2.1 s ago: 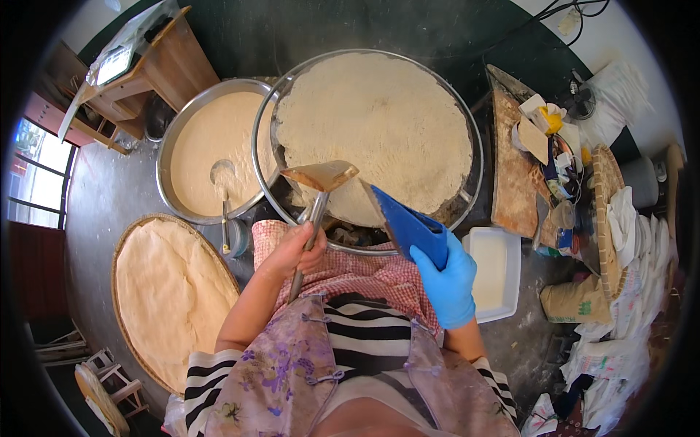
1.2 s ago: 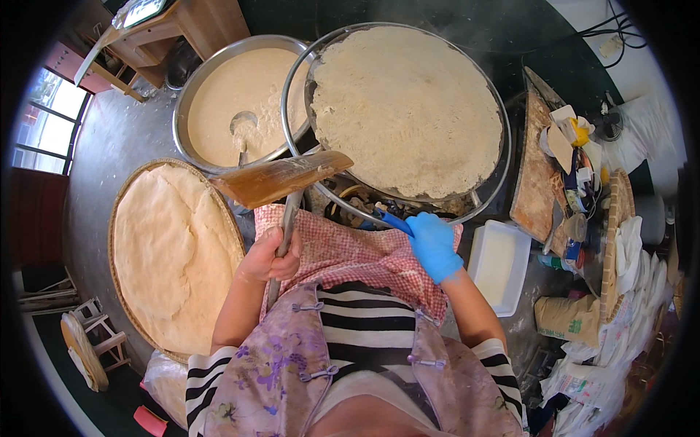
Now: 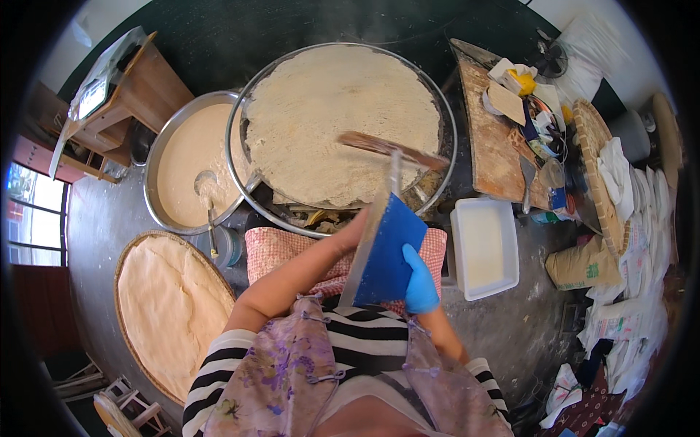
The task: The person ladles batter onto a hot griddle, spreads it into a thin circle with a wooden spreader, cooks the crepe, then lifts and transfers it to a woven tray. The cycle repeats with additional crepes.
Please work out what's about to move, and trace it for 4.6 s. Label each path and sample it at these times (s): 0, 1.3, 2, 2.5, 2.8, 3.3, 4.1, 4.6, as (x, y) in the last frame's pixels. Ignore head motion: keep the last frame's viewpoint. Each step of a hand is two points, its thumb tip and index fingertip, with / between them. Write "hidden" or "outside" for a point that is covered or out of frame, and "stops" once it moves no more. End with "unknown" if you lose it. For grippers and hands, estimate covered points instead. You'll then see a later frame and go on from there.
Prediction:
wooden T-shaped spreader with metal handle: (395, 164) (483, 238) stops
blue scraper: (383, 251) (437, 215) (417, 207) (316, 226) (298, 215) (263, 184) (255, 163) (252, 156)
large thin crepe: (341, 126) (339, 125) (337, 126) (338, 124) (327, 126) (331, 122) (333, 116) (334, 115)
round griddle with metal ring: (341, 137) (335, 136) (328, 140) (320, 140) (311, 141) (322, 139) (334, 135) (339, 137)
left hand: (395, 218)/(401, 210) (290, 219)/(299, 222) (269, 212)/(277, 216) (328, 236)/(340, 236) (316, 235)/(323, 239) (281, 208)/(288, 212) (315, 222)/(322, 227) (321, 225)/(329, 233)
right hand: (409, 245)/(391, 237) (444, 230)/(441, 216) (425, 210)/(424, 203) (348, 232)/(336, 217) (324, 220)/(316, 210) (286, 189)/(284, 186) (272, 163)/(275, 162) (268, 156)/(272, 155)

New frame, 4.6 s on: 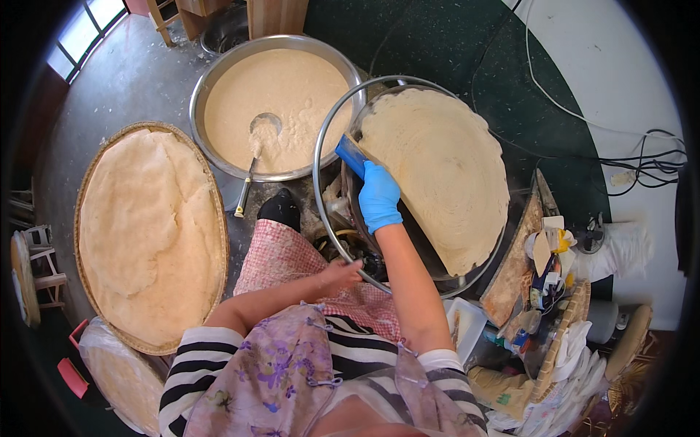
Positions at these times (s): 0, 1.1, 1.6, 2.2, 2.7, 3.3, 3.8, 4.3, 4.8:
blue scraper: (351, 155) (390, 150) (408, 143) (439, 146) (431, 170) (418, 206) (435, 267) (472, 257) (431, 220)
large thin crepe: (435, 175) (454, 168) (462, 165) (479, 172) (458, 168) (454, 150) (427, 161) (291, 199) (164, 260)
left hand: (356, 253)/(355, 263) (366, 295)/(363, 301) (350, 299)/(351, 293) (341, 292)/(341, 283) (334, 286)/(336, 278) (357, 183)/(361, 151) (408, 225)/(410, 219) (242, 141)/(242, 128) (134, 303)/(135, 294)
right hand: (368, 170)/(369, 170) (405, 167)/(406, 163) (422, 158)/(421, 159) (456, 156)/(449, 156) (443, 174)/(446, 169) (432, 216)/(435, 205) (439, 291)/(446, 276) (460, 278)/(472, 272) (426, 248)/(441, 235)

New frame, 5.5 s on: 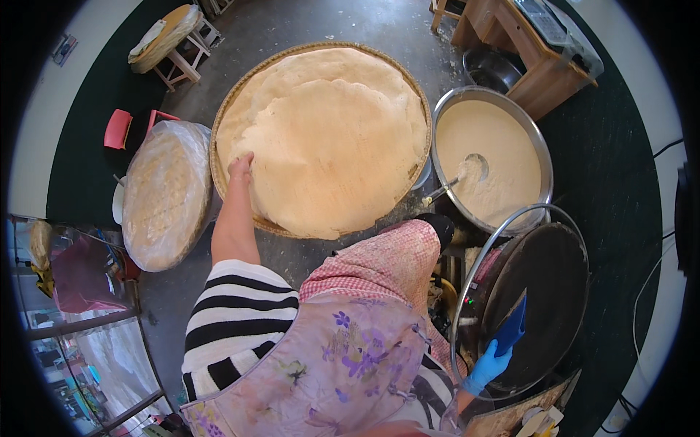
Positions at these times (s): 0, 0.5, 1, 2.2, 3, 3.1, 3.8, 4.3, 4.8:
blue scraper: (511, 324) (506, 323) (499, 317) (593, 261) (557, 389) (536, 407) (485, 436) stops
large thin crepe: (328, 158) (319, 151) (344, 140) stops
left hand: (251, 152)/(246, 152) (238, 134)/(223, 133) (335, 212)/(334, 193) (435, 230)/(442, 215) (451, 230)/(457, 217) (443, 227)/(448, 214) (429, 230)/(433, 218) (420, 201)/(427, 186) (400, 210)/(397, 187)
right hand: (495, 342)/(507, 341) (492, 342)/(504, 341) (483, 338)/(494, 328) (578, 268)/(583, 256) (538, 386)/(536, 387) (521, 408)/(519, 411) (401, 417)/(394, 422) (426, 427)/(417, 429) (409, 411)/(399, 413)

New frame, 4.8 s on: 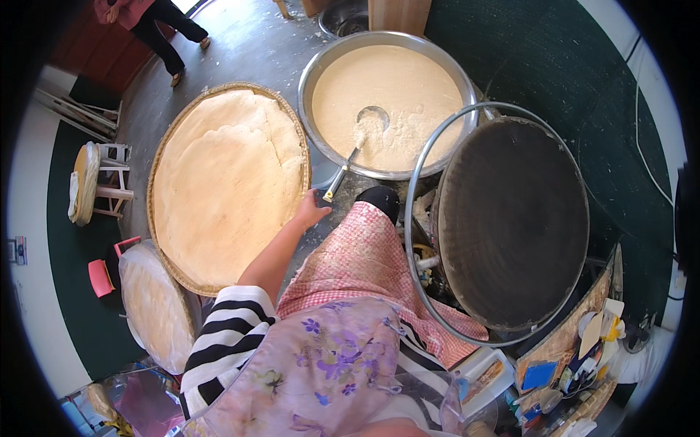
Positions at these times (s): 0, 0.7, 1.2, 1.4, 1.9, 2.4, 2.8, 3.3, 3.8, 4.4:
wooden T-shaped spreader with metal handle: (481, 381) (525, 328) (572, 241) (429, 133) (401, 120) (400, 115) (389, 120) (391, 129) (432, 106) (518, 198)
metal ladle: (354, 151) (367, 147) (371, 119) (375, 119) (364, 116) (355, 108) (356, 110) (355, 111) (365, 132) (383, 157)
left hand: (328, 209)/(315, 190) (365, 158)/(369, 165) (360, 153)/(366, 156) (370, 157)/(368, 163) (355, 164)/(355, 161) (344, 151)/(349, 150) (334, 147)/(350, 147) (339, 145)/(353, 148) (355, 164)/(355, 172) (361, 177)/(357, 182)
right hand: (459, 376)/(453, 381) (464, 385)/(458, 388) (512, 299)/(522, 288) (426, 218)/(427, 200) (392, 175)/(396, 163) (390, 174)/(391, 164) (380, 167)/(375, 162) (381, 184)/(376, 180) (446, 186)/(424, 174) (498, 280)/(489, 257)

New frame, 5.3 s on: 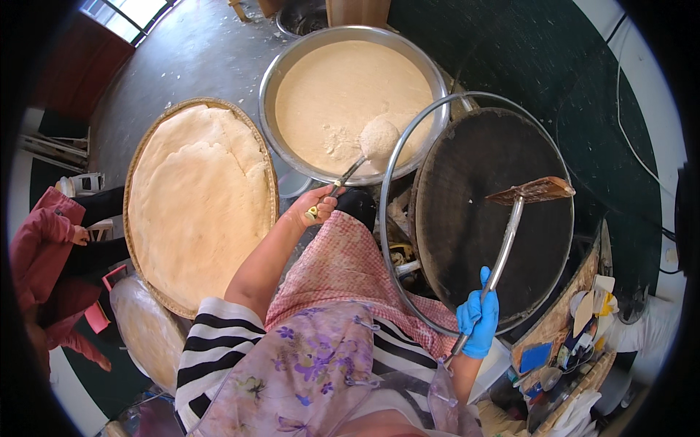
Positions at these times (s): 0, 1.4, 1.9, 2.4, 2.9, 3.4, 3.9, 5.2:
wooden T-shaped spreader with metal handle: (517, 205) (540, 376) (530, 371) (534, 368) (561, 336) (545, 187) (489, 162) (477, 207)
metal ladle: (358, 164) (330, 152) (335, 145) (412, 115) (451, 163) (458, 136) (342, 139) (328, 166)
left hand: (330, 185)/(342, 190) (306, 174)/(323, 180) (306, 162)/(325, 169) (365, 150)/(387, 159) (398, 214)/(406, 196) (413, 194)/(422, 182) (310, 185)/(328, 182) (385, 235)/(386, 240)
right hand: (490, 293)/(484, 269) (519, 364)/(511, 363) (512, 360)/(502, 364) (510, 357)/(500, 362) (520, 338)/(521, 333) (522, 218)/(538, 204) (478, 208)/(490, 183) (468, 260)/(479, 232)

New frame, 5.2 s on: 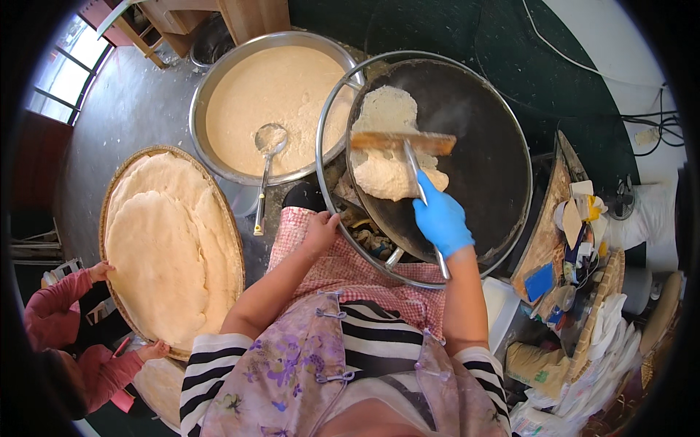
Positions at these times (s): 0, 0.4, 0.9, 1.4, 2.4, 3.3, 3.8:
wooden T-shaped spreader with metal handle: (408, 153) (418, 170) (416, 164) (413, 155) (405, 163) (404, 166) (414, 186)
left hand: (339, 214)/(342, 220) (329, 190)/(329, 200) (345, 225)/(348, 232) (329, 193)/(330, 201) (324, 189)/(328, 196) (329, 196)/(333, 203) (341, 217)/(343, 226)
right hand: (419, 205)/(419, 175) (428, 218)/(428, 186) (426, 213)/(427, 184) (424, 211)/(426, 181) (420, 218)/(420, 184) (416, 222)/(415, 193) (428, 246)/(429, 213)

